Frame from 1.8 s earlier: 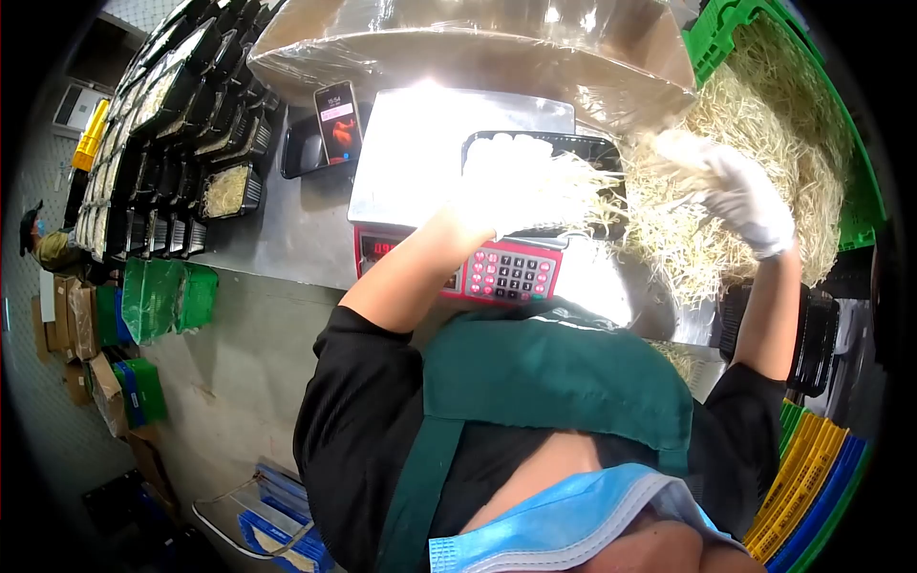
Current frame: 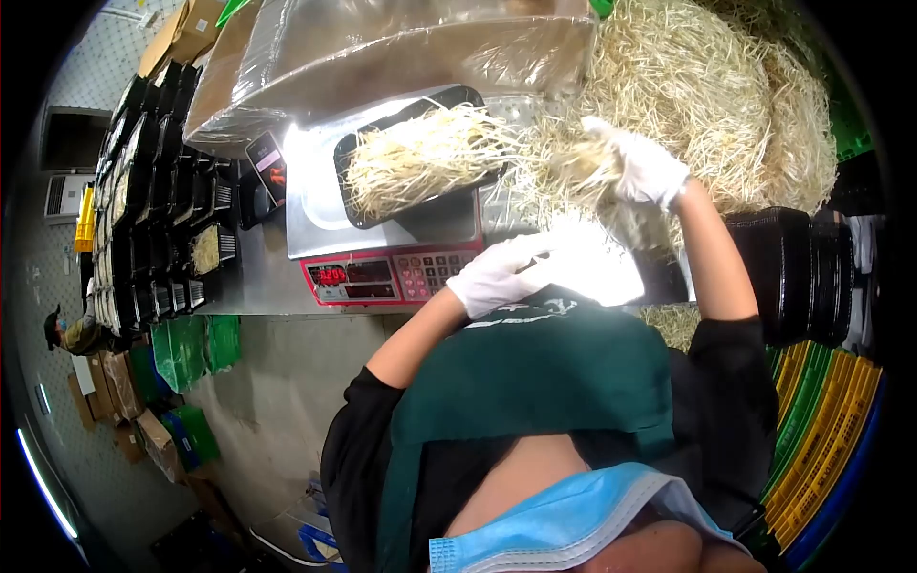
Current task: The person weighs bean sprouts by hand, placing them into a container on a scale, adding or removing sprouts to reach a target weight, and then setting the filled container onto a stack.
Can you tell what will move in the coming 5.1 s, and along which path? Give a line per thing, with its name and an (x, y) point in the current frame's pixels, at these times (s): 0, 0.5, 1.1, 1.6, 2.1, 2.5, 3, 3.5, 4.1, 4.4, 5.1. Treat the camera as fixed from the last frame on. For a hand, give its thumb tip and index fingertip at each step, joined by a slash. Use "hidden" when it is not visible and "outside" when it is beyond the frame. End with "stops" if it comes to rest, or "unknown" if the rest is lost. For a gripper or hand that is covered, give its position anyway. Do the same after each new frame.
black plastic tray: (418, 156) (418, 156) (418, 156) (418, 156) (418, 156) (397, 193) (396, 186) (408, 186) (405, 191) (392, 192) (387, 192)
handful of bean sprouts: (576, 165) (593, 230) (608, 193) (582, 209) (561, 184) (510, 129) (399, 171) (414, 181) (409, 187) (391, 190) (401, 182)
left hand: (554, 276)/(564, 243) (570, 245)/(578, 179) (574, 216)/(565, 194) (540, 260)/(536, 193) (431, 163)/(409, 111) (369, 179)/(341, 130) (420, 198)/(378, 123) (427, 190)/(410, 137) (398, 189)/(404, 130) (304, 196)/(301, 159) (403, 198)/(418, 161)
right hand: (603, 140)/(591, 121) (602, 239)/(599, 192) (641, 190)/(628, 165) (612, 208)/(631, 134) (606, 162)/(582, 161) (524, 150)/(518, 63) (430, 212)/(395, 142) (459, 147)/(446, 117) (623, 188)/(621, 130) (633, 151)/(623, 127) (453, 188)/(436, 158)

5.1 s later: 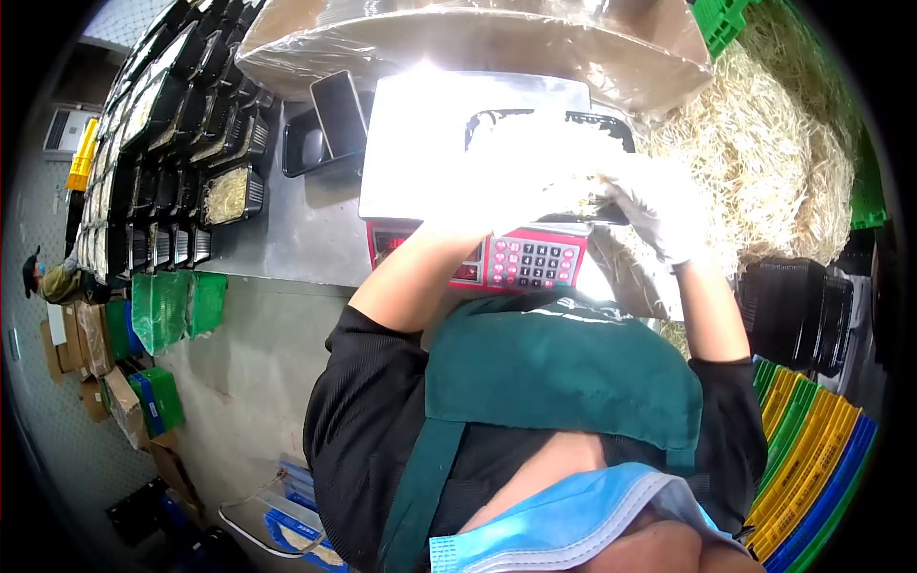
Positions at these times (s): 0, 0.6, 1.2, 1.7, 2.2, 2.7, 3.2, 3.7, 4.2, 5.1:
clear plastic lid: hidden hidden hidden hidden outside (629, 55) (649, 61) (626, 105) (612, 141) (547, 146)
handful of bean sprouts: (556, 162) (576, 167) (560, 165) (583, 179) (584, 176) (555, 170) stops
left hand: (586, 181)/(598, 149) (584, 198)/(570, 153) (546, 156)/(529, 96) (576, 183)/(555, 102) (576, 184)/(553, 98) (497, 192)/(447, 118) (404, 162)/(371, 119) (563, 139)/(564, 70) (506, 149)/(417, 52) (459, 120)/(478, 98)
right hand: (611, 185)/(603, 151) (615, 279)/(652, 241) (616, 143)/(599, 103) (560, 7)/outside outside (665, 8)/(686, 27) (686, 16)/(664, 22) (653, 116)/(691, 66) (700, 137)/(736, 91) (644, 124)/(632, 102)

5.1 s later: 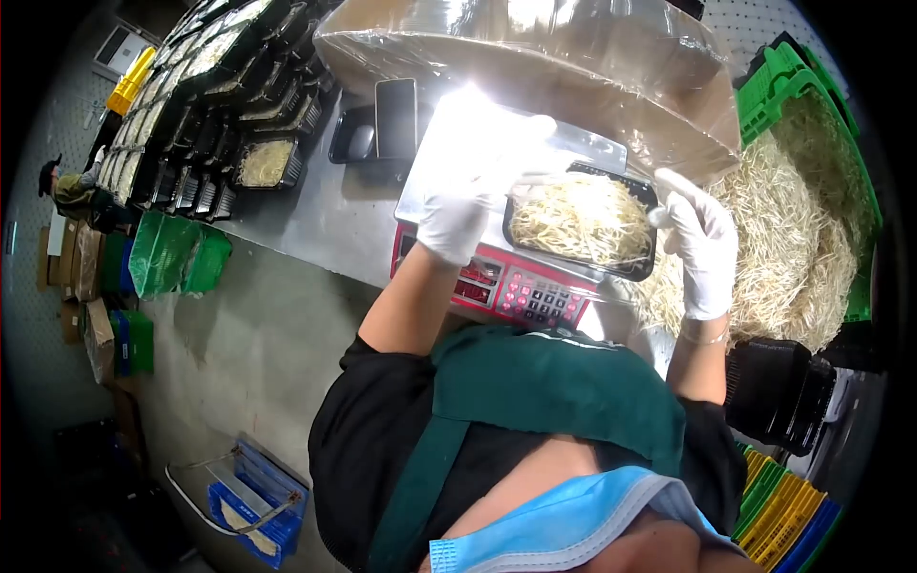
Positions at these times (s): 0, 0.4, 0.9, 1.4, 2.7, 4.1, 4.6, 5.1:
black plastic tray: (580, 219) (581, 217) (583, 222) (584, 227) (567, 200) (249, 154) (264, 152) (264, 152)
clear plastic lid: (587, 193) (580, 215) (582, 219) (583, 225) (568, 197) (248, 151) (256, 147) (256, 147)
black plastic tray: hidden hidden hidden hidden hidden hidden (617, 227) (501, 214)
handful of bean sprouts: (580, 219) (580, 218) (582, 222) (583, 227) (554, 204) (249, 152) stops
left hand: (524, 152)/(541, 138) (539, 152)/(521, 135) (544, 154)/(531, 136) (546, 166)/(535, 149) (584, 234)/(597, 255) (219, 176)/(240, 170) (546, 211)/(545, 170) (422, 216)/(442, 201)
right hand: (671, 192)/(665, 172) (644, 183)/(643, 185) (644, 187)/(633, 187) (640, 200)/(629, 194) (525, 138)/(553, 123) (787, 378)/(797, 384) (626, 289)/(620, 261) (641, 287)/(681, 237)

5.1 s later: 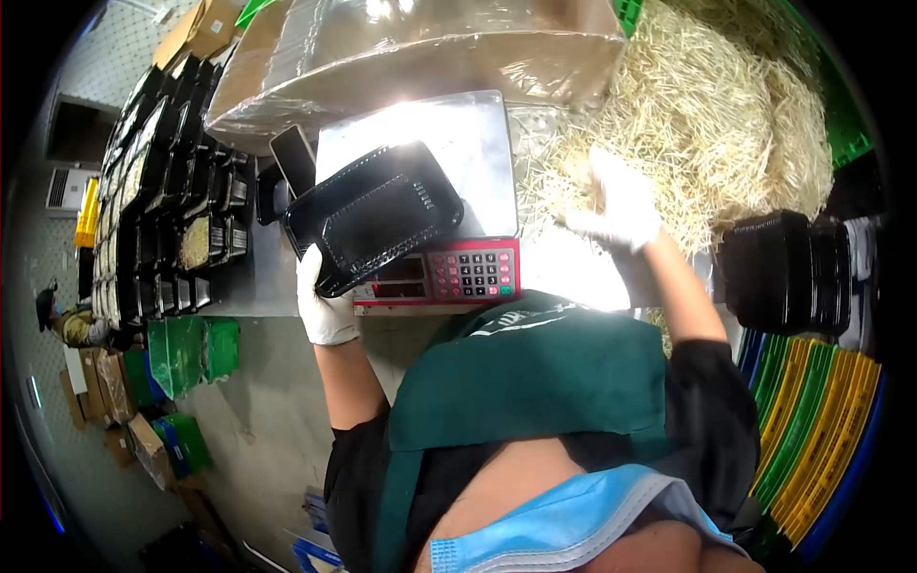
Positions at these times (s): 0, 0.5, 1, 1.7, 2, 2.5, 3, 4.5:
black plastic tray: (375, 216) (489, 179) (521, 174) (456, 161) stops
handful of bean sprouts: (576, 179) (641, 146) (517, 177) (453, 170) (472, 165) (472, 165) (472, 165) (461, 166)
handful of bean sprouts: hidden hidden hidden (671, 139) (579, 186) (639, 203) (619, 175) (594, 183)
left hand: (310, 249)/(327, 227) (435, 191)/(445, 174) (441, 203)/(452, 182) (385, 192)/(394, 173) (453, 205)/(433, 164) (620, 226)/(627, 153) (581, 192)/(565, 144) (393, 181)/(371, 149)
right hand: (576, 218)/(599, 150) (635, 174)/(617, 118) (708, 196)/(710, 143) (680, 143)/(670, 123) (599, 196)/(589, 146) (648, 222)/(659, 157) (659, 210)/(675, 154) (601, 217)/(622, 154)

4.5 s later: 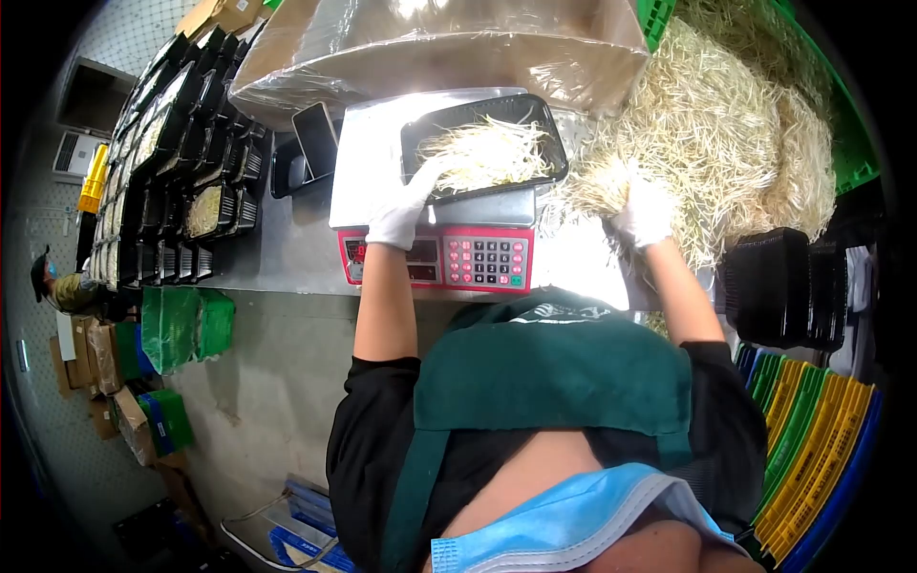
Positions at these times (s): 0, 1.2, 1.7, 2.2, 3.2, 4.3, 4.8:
black plastic tray: (484, 149) (515, 154) (519, 158) (500, 154) (471, 167) (474, 152) (480, 156)
handful of bean sprouts: (608, 186) (530, 146) (542, 149) (522, 150) (473, 161) (486, 151) (505, 149)
left hand: (420, 160)/(402, 127) (548, 174)/(508, 97) (548, 193)/(515, 126) (524, 196)/(515, 144) (446, 135)/(433, 92) (500, 187)/(483, 124) (510, 196)/(484, 112)
right hand: (612, 220)/(636, 161) (554, 168)/(523, 102) (596, 127)/(586, 109) (679, 255)/(721, 222) (534, 120)/(520, 91) (469, 163)/(476, 100) outside

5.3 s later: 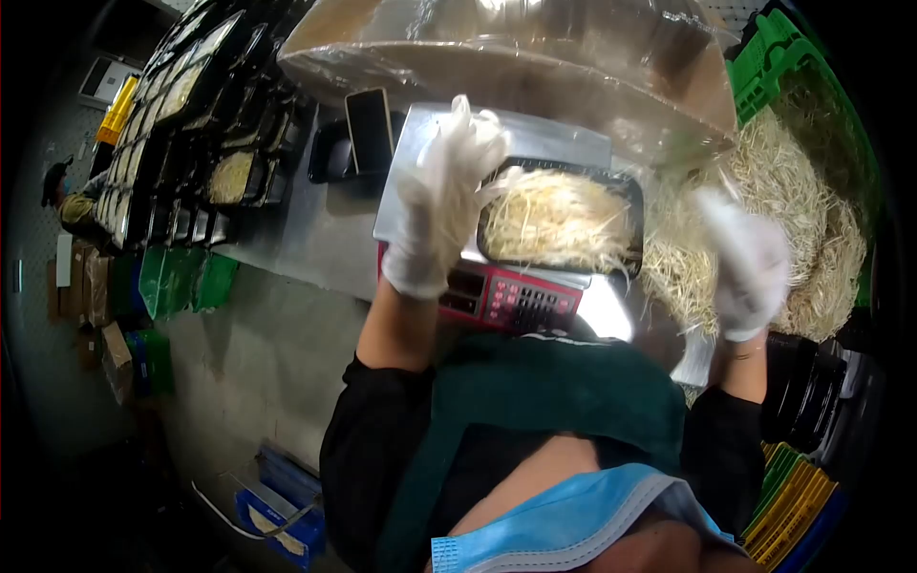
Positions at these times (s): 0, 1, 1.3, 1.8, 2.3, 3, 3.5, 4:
black plastic tray: (560, 218) (565, 215) (564, 214) (567, 224) (553, 221) (466, 204) (201, 179) (225, 171)
clear plastic lid: (602, 208) (565, 214) (564, 213) (567, 223) (553, 218) (462, 203) (197, 178) (216, 169)
handful of bean sprouts: (556, 219) (562, 218) (561, 217) (564, 227) (550, 226) (464, 207) (198, 178) (215, 169)
left hand: (448, 124)/(488, 112) (499, 158)/(488, 134) (502, 160)/(490, 135) (508, 239)/(519, 235) (461, 253)/(478, 239) (448, 226)/(457, 207) (198, 205)/(211, 209) (424, 235)/(441, 167)
right hand: (700, 246)/(696, 208) (622, 177)/(615, 171) (620, 176)/(615, 176) (633, 247)/(620, 279) (612, 152)/(651, 104) (656, 166)/(650, 132) (793, 369)/(798, 373) (752, 335)/(751, 316)

